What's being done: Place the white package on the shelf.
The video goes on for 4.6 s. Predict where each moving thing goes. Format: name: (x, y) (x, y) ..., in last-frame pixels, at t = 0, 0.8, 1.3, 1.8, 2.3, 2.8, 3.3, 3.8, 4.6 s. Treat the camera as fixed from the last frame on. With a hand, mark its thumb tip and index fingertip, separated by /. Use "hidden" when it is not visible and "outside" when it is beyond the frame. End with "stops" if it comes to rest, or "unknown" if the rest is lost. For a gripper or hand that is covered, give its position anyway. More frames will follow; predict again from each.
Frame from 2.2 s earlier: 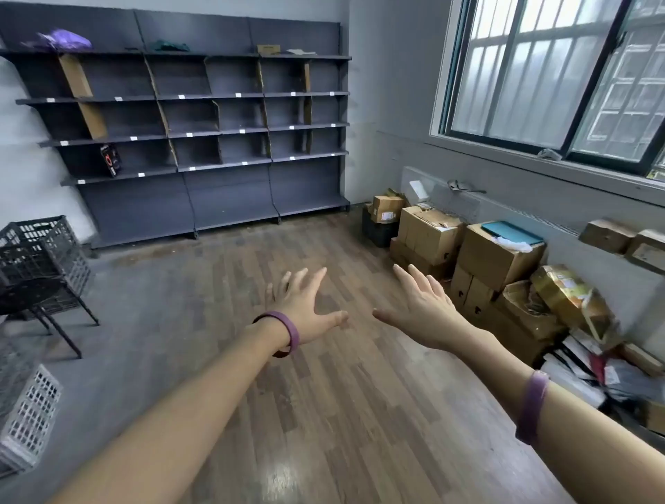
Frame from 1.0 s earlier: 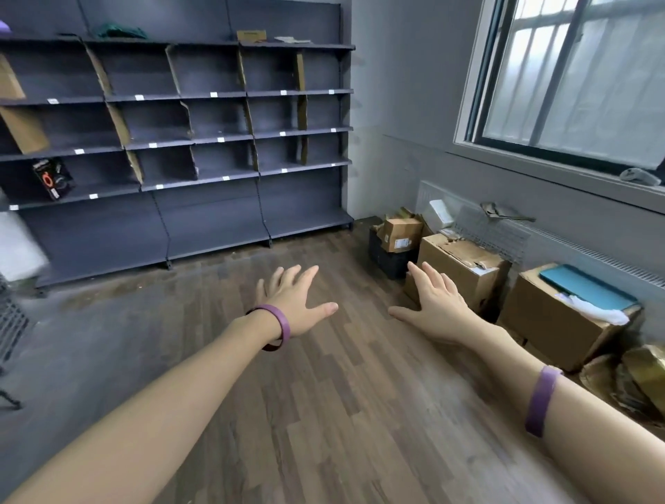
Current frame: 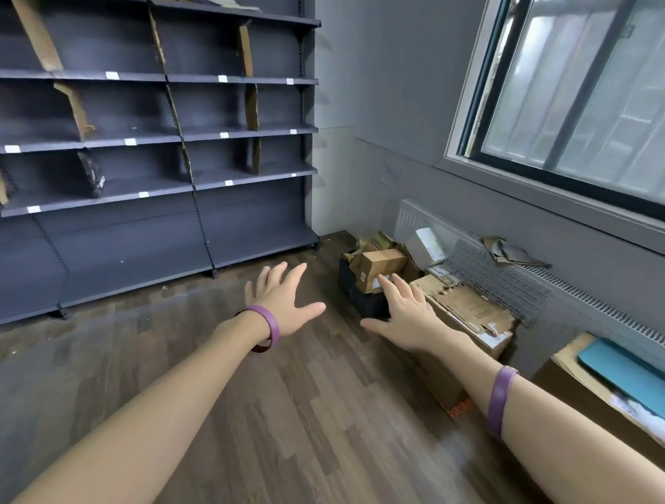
white foam package: (426, 248) (426, 248) (426, 248) (426, 248) (426, 248) (426, 248) (428, 247) (410, 202) (333, 132)
left hand: (322, 299)/(304, 261) (346, 201)/(338, 183) (366, 179)/(360, 166) (388, 173)/(389, 165) (414, 185)/(417, 179) (422, 228)/(426, 225) (424, 234)/(428, 231) (398, 194)/(402, 182) (327, 131)/(321, 116)
right hand: (360, 317)/(379, 271) (363, 208)/(372, 190) (385, 188)/(394, 177) (406, 185)/(421, 178) (428, 199)/(444, 197) (430, 247)/(444, 248) (430, 251)/(442, 253) (419, 202)/(430, 200) (346, 136)/(353, 122)

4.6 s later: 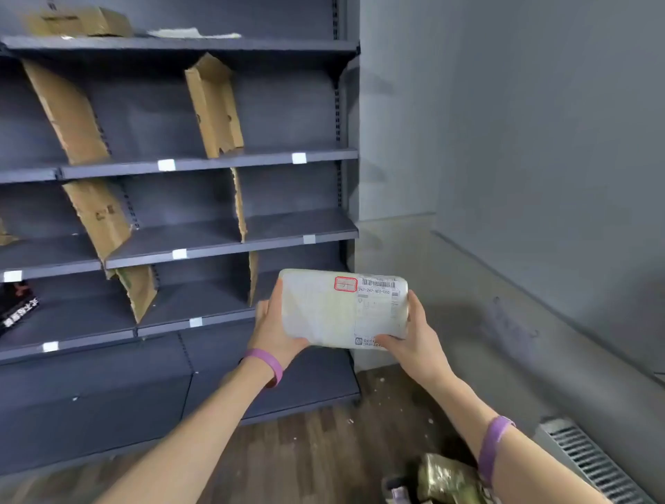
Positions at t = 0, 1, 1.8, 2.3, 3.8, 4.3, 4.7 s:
white foam package: (344, 309) (286, 217) (298, 183) (298, 178) (291, 124) stops
left hand: (315, 328)/(300, 282) (262, 233)/(252, 208) (284, 197)/(272, 176) (278, 188)/(265, 171) (276, 169)/(275, 144) (274, 166)/(272, 144) (301, 180)/(301, 161)
right hand: (379, 338)/(405, 289) (306, 234)/(313, 204) (313, 197)/(320, 171) (314, 188)/(320, 166) (311, 168)/(309, 147) (312, 166)/(306, 144) (328, 187)/(325, 167)

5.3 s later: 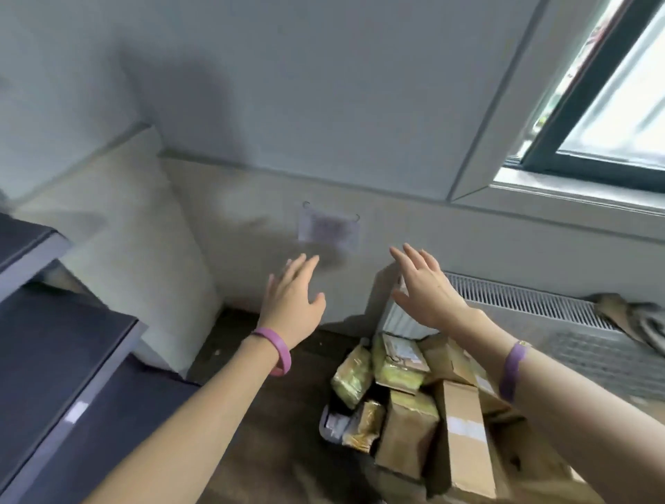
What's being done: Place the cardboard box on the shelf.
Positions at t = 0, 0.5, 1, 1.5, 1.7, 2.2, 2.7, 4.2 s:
cardboard box labeled 0448: (462, 439) (462, 439) (462, 439) (467, 428) (466, 426) (468, 391) (462, 333) (313, 292)
left hand: (320, 290)/(316, 251) (459, 344)/(453, 314) (474, 409)/(461, 385) (493, 463)/(461, 419) (485, 458)/(460, 417) (490, 399)/(453, 357) (455, 350)/(422, 309) (273, 307)/(201, 305)
right hand: (395, 290)/(396, 243) (523, 360)/(525, 325) (516, 414)/(508, 387) (493, 449)/(477, 423) (496, 445)/(477, 425) (515, 382)/(508, 370) (505, 348)/(503, 339) (384, 244)/(393, 238)

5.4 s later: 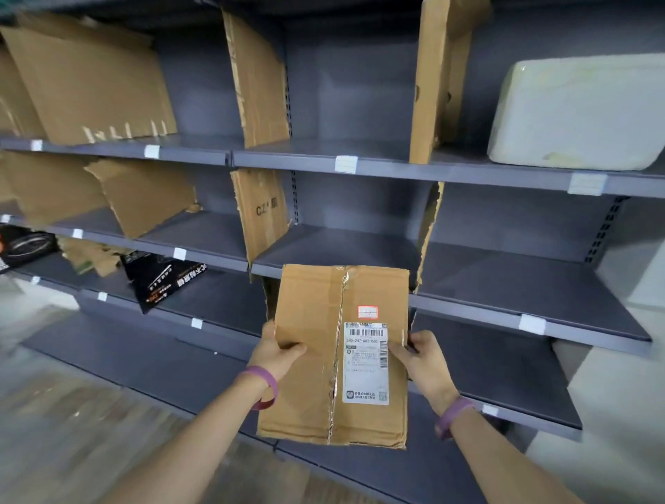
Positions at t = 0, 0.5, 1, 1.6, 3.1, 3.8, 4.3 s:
cardboard box labeled 0448: (337, 354) (288, 317) (285, 353) (288, 353) (317, 254) (308, 248) (326, 229)
left hand: (305, 345)/(285, 323) (261, 307)/(249, 289) (262, 339)/(256, 326) (265, 338)/(259, 328) (294, 243)/(289, 230) (277, 276)/(278, 249) (298, 252)/(299, 228)
right hand: (385, 342)/(397, 350) (334, 311)/(342, 318) (322, 346)/(336, 356) (327, 349)/(339, 356) (345, 245)/(359, 240) (328, 288)/(338, 259) (349, 263)/(353, 236)

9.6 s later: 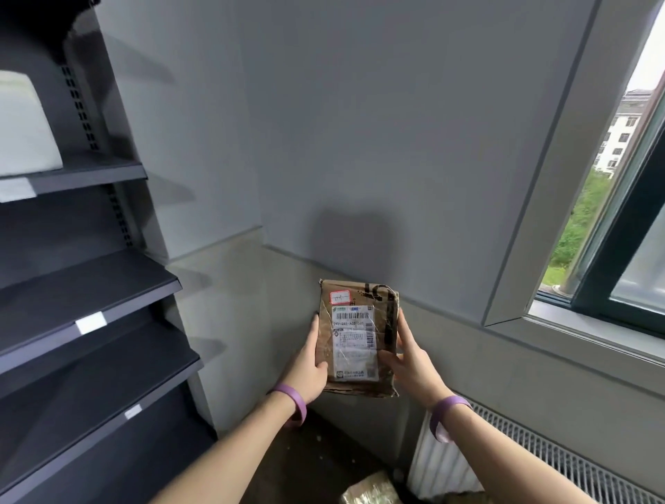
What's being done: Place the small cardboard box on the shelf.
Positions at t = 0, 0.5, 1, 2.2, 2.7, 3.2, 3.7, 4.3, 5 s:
small taped cardboard box with black print: (357, 338) (312, 347) outside hidden hidden hidden hidden hidden hidden
left hand: (326, 360)/(319, 312) (284, 375)/(267, 326) outside unknown
right hand: (383, 355)/(392, 302) (335, 354)/(338, 308) outside/(51, 456) unknown

